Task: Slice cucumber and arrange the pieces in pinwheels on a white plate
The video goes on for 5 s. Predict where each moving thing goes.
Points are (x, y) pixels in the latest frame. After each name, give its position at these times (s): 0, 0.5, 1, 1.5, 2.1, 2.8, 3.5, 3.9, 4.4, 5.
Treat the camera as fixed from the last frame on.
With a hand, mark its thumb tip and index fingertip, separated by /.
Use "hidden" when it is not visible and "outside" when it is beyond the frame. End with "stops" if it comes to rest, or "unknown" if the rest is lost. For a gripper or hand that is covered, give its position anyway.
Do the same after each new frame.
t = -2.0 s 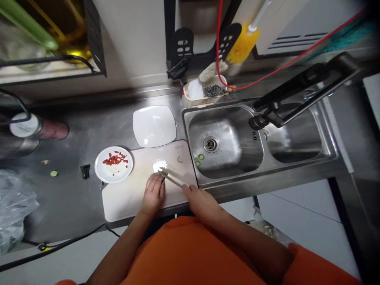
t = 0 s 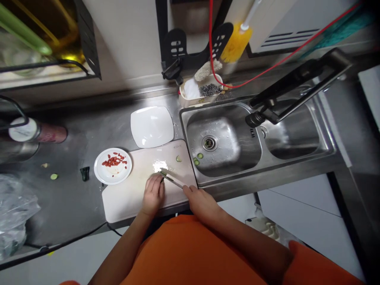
steel kitchen knife: (174, 178) (169, 175) (172, 170) (172, 178) (171, 177) (166, 174) (175, 180) (174, 180) (172, 178) (167, 173)
right hand: (194, 196)/(185, 192) (187, 189)/(181, 188) (189, 186)/(182, 183) (190, 195)/(184, 191) (189, 193)/(183, 192) (183, 186)/(176, 184) (193, 197)/(186, 193) (192, 197)/(185, 193) (189, 194)/(183, 192) (182, 187)/(176, 185)

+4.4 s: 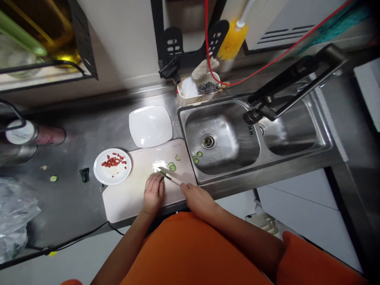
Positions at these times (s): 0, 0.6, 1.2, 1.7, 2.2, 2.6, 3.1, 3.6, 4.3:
right hand: (190, 192)/(184, 190) (182, 185)/(177, 183) (193, 194)/(185, 191) (193, 196)/(186, 192) (188, 192)/(182, 190) (182, 185)/(176, 183) (189, 188)/(182, 183) (191, 195)/(185, 192) (188, 192)/(182, 189)

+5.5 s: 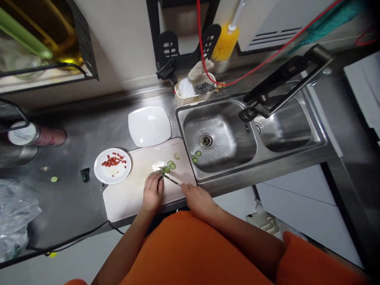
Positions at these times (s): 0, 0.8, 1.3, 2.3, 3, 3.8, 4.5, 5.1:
steel kitchen knife: (172, 178) (169, 175) (165, 172) (170, 176) (168, 174) (166, 171) (170, 174) (182, 172)
long dark green cucumber: (159, 178) (159, 178) (158, 178) (159, 179) (158, 179) (157, 182) (112, 194) (114, 205)
left hand: (162, 180)/(162, 175) (162, 180)/(162, 175) (161, 180)/(163, 173) (161, 180)/(162, 175) (161, 180)/(163, 175) (160, 184)/(162, 174) (116, 195)/(107, 188) (175, 171)/(166, 163)
right hand: (190, 192)/(184, 190) (186, 189)/(180, 188) (180, 183)/(174, 181) (188, 191)/(182, 188) (185, 188)/(179, 186) (181, 183)/(175, 181) (186, 179)/(181, 174) (191, 178)/(185, 172)

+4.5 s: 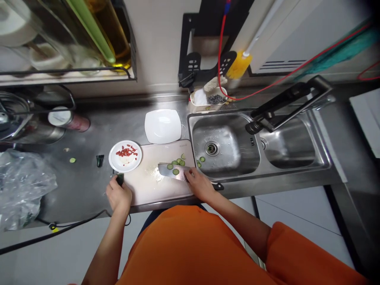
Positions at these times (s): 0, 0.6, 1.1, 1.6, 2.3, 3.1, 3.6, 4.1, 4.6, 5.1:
steel kitchen knife: (176, 172) (187, 171) (187, 181) (183, 183) (172, 173) (169, 177) (169, 177) (168, 177) (173, 181) (177, 178)
long dark green cucumber: (120, 182) (120, 192) stops
round cucumber slice: hidden hidden hidden (167, 169) (156, 169) (159, 168) stops
left hand: (123, 184)/(116, 176) (180, 169)/(173, 162) (171, 159)/(168, 155) (167, 168)/(167, 170) (155, 170)/(155, 165) (158, 171)/(157, 168) (158, 171)/(157, 168) (159, 171)/(157, 168) (158, 171)/(157, 165) (156, 169)/(158, 169)
right hand: (190, 179)/(186, 174) (194, 178)/(189, 172) (203, 189)/(198, 183) (202, 191)/(195, 184) (185, 186)/(181, 183) (184, 189)/(178, 184) (182, 190)/(176, 186) (181, 190)/(176, 188) (191, 197)/(183, 191) (196, 196)/(187, 191)

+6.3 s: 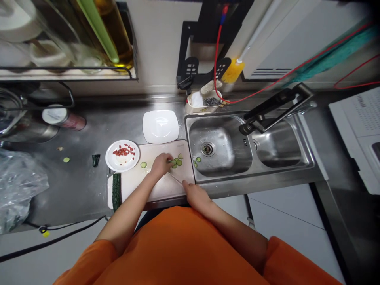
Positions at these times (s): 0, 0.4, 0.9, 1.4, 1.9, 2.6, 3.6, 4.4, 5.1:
steel kitchen knife: (176, 179) (175, 176) (173, 174) (168, 175) (168, 176) (172, 178) (173, 179) (173, 177) (170, 176)
round cucumber slice: (170, 161) (160, 166) (158, 167) (158, 168) (158, 168) (158, 168) (142, 165) stops
round cucumber slice: hidden hidden hidden hidden hidden hidden hidden (165, 165) (157, 169)
left hand: (172, 163)/(173, 160) (160, 164)/(163, 164) (158, 171)/(157, 166) (157, 170)/(157, 166) (157, 170)/(157, 166) (157, 169)/(157, 168) (162, 165)/(163, 160) (165, 164)/(164, 165) (156, 171)/(156, 167)
right hand: (191, 189)/(184, 186) (193, 191)/(185, 186) (189, 188)/(182, 183) (182, 189)/(177, 184) (181, 188)/(176, 185) (189, 193)/(181, 188) (189, 192)/(183, 188) (190, 193)/(183, 189) (184, 190)/(178, 185)

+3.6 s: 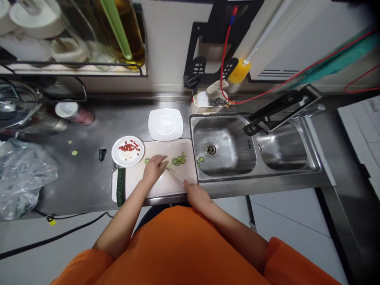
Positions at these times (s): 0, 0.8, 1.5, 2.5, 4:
steel kitchen knife: (176, 177) (176, 175) (173, 173) (169, 172) (176, 178)
round cucumber slice: hidden (169, 162) (161, 166) (161, 165) (147, 161)
left hand: (166, 162)/(167, 157) (169, 162)/(168, 162) (159, 168)/(160, 164) (159, 167)/(159, 164) (174, 162)/(177, 157)
right hand: (192, 190)/(186, 186) (193, 190)/(186, 187) (187, 188)/(180, 183) (182, 188)/(177, 183) (191, 190)/(185, 186)

